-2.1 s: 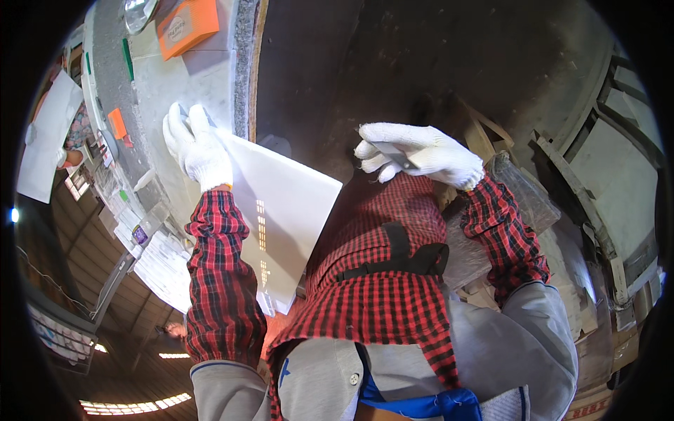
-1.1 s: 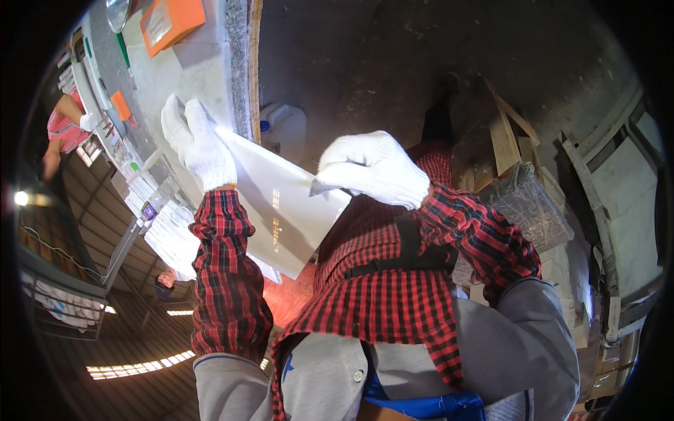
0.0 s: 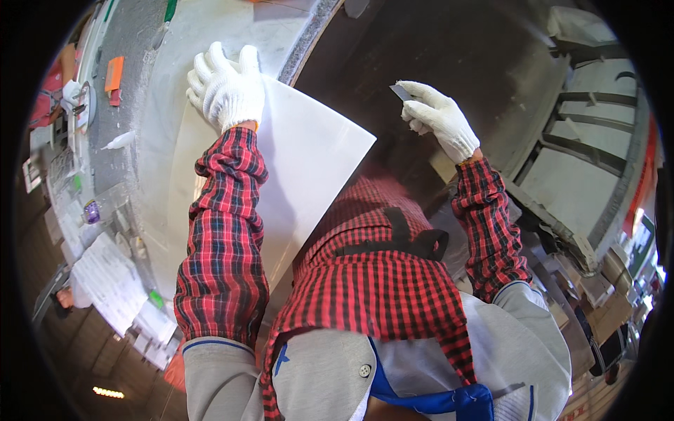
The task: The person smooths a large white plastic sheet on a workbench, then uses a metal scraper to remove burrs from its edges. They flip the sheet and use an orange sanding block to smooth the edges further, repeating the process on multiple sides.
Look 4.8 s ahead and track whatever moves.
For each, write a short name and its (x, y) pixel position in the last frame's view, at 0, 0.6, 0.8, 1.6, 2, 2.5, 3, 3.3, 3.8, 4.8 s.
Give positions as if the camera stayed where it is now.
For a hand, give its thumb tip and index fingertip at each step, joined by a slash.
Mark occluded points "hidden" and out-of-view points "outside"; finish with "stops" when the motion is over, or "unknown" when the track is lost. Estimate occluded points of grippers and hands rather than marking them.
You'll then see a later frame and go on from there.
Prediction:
large white rectangular slab: (265, 195) (254, 196) (247, 199) (224, 197) (239, 199) (249, 207) (248, 208) (246, 207) (269, 191) (269, 187)
metal scraper blade: (402, 93) (403, 122) (398, 118) outside hidden hidden hidden hidden hidden hidden
orange sanding block: outside outside outside outside outside (380, 126) (339, 98) (325, 94) (419, 154) (412, 137)
left hand: (251, 50)/(219, 46) (262, 43)/(228, 39) (263, 45)/(231, 40) (258, 51)/(228, 48) (257, 49)/(227, 44) (256, 49)/(223, 42) (253, 49)/(220, 41) (255, 49)/(222, 41) (270, 40)/(240, 28) (272, 38)/(245, 24)
right hand: (409, 104)/(400, 90) (404, 137)/(401, 114) (396, 136)/(397, 108) outside outside (387, 129)/(376, 97) (355, 117)/(346, 88) (344, 108)/(339, 77) (425, 155)/(427, 128) (415, 129)/(429, 111)

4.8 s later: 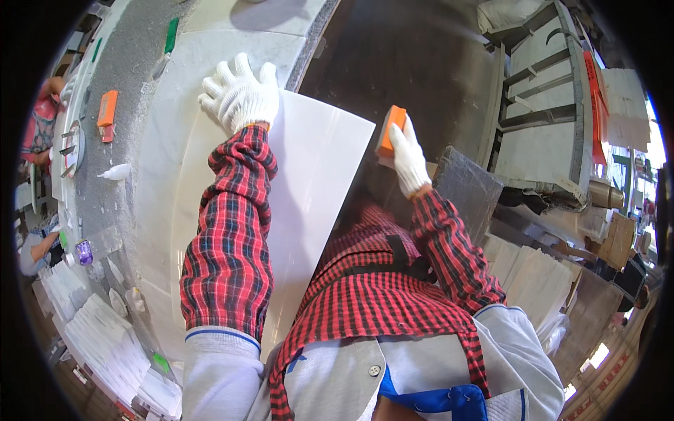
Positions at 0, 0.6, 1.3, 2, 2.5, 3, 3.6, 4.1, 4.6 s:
orange sanding block: (392, 133) (339, 99) (328, 84) (377, 137) (373, 165) (375, 146) (392, 143) (396, 127) (375, 148)
right hand: (394, 124)/(400, 111) (352, 113)/(339, 91) (340, 89)/(337, 71) (381, 134)/(382, 124) (368, 169)/(392, 151) (364, 154)/(391, 138) (403, 139)/(399, 130) (403, 118)/(400, 116) (368, 151)/(377, 134)

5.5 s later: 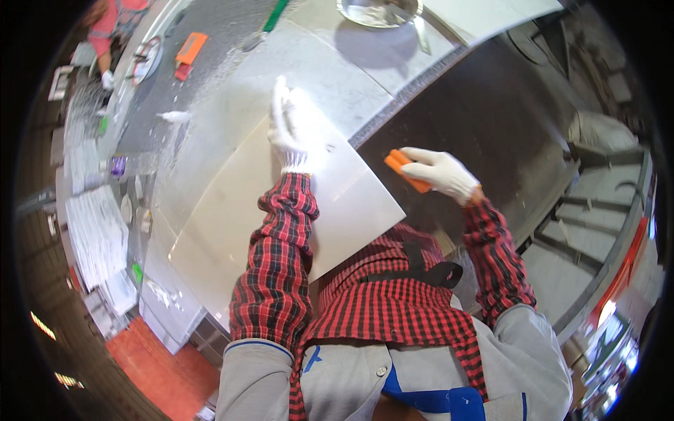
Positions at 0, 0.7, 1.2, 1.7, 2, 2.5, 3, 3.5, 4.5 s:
large white rectangular slab: (265, 210) (265, 214) (272, 215) (268, 224) (267, 226) (264, 228) (275, 218) (271, 229) (257, 235)
orange sanding block: (408, 171) (373, 56) stops
left hand: (297, 99)/(282, 79) (265, 106)/(263, 90) (210, 289)/(199, 293) (215, 299)/(207, 303) (216, 300)/(207, 303) (218, 299)/(208, 303) (218, 300)/(207, 303) (217, 307)/(207, 305) (223, 313)/(223, 308)
right hand: (405, 166)/(403, 150) (374, 181)/(376, 178) (378, 178)/(385, 185) (408, 189)/(405, 191) (411, 188)/(411, 202) (411, 184)/(411, 191) (382, 235)/(386, 234) (354, 275)/(362, 268) (419, 160)/(426, 166)

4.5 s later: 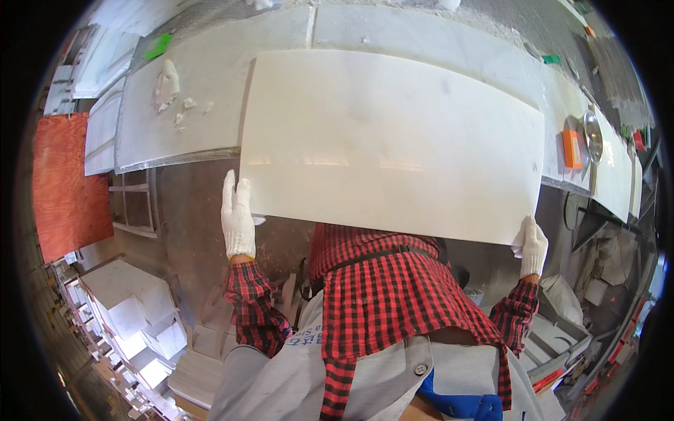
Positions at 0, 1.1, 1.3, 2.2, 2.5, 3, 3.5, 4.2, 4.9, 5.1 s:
large white rectangular slab: (392, 142) (478, 20) (472, 19) (571, 52) (563, 51) (536, 26) (520, 15) outside outside outside
metal scraper blade: (584, 171) (584, 171) (584, 171) (584, 171) (584, 171) (584, 180) (578, 183) (579, 61) (591, 50) (589, 46)
left hand: (241, 180)/(233, 173) outside outside (575, 40)/(573, 13) (567, 27)/outside (557, 4)/outside (552, 1)/outside outside (553, 2)/outside (553, 3)/outside
right hand: (531, 218)/(521, 222) (605, 86)/(595, 90) (601, 75)/(594, 72) (588, 185)/(588, 182) (575, 182)/(584, 179) (570, 186)/(575, 184) (569, 191)/(569, 186) (562, 62)/(584, 64) (575, 42)/(594, 57) (570, 39)/(586, 49)

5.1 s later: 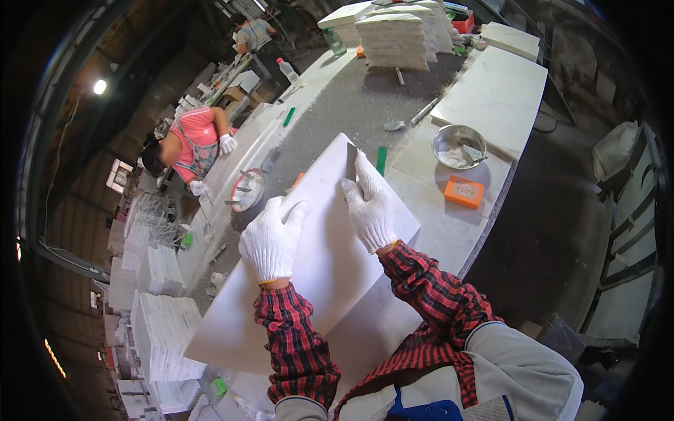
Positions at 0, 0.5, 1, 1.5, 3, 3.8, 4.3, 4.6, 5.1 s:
large white rectangular slab: (301, 263) (302, 263) (306, 266) (307, 269) (310, 264) (318, 266) (323, 262) (326, 260) (329, 258)
metal scraper blade: (351, 161) (356, 164) (356, 166) (340, 180) (332, 182) (404, 155) (338, 140) (342, 185) (356, 172)
left hand: (306, 205)/(281, 202) (304, 206)/(280, 204) (308, 211)/(283, 211) (308, 212)/(283, 212) (311, 215)/(285, 214) (320, 222)/(290, 222) (324, 230)/(299, 229) (314, 246)/(299, 230) (308, 251)/(296, 240)
right hand: (345, 186)/(356, 158) (354, 188)/(366, 159) (359, 192)/(365, 161) (348, 203)/(349, 170) (349, 207)/(342, 174) (411, 183)/(402, 166) (351, 119)/(344, 128) (340, 157)/(327, 171) (356, 145)/(342, 156)

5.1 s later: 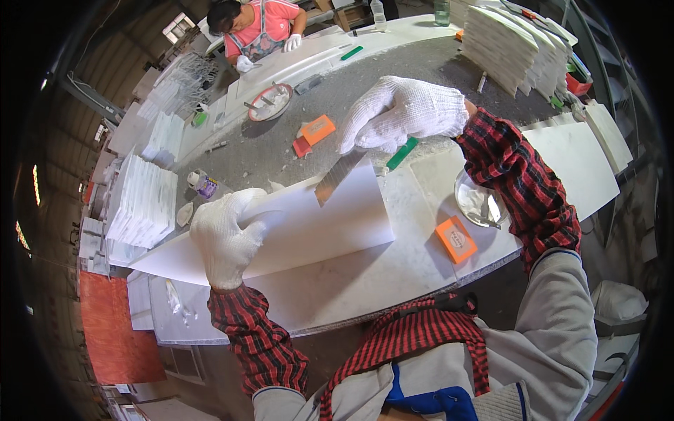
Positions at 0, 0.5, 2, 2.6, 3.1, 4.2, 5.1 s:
metal scraper blade: (337, 176) (340, 178) (340, 174) (320, 180) (381, 136) (356, 144) (351, 132)
right hand: (362, 141)/(341, 145) (355, 144)/(338, 150) (366, 144)/(348, 147) (345, 146)/(327, 149) (422, 146)/(404, 137) (377, 177)/(361, 160) (374, 167)/(354, 150)

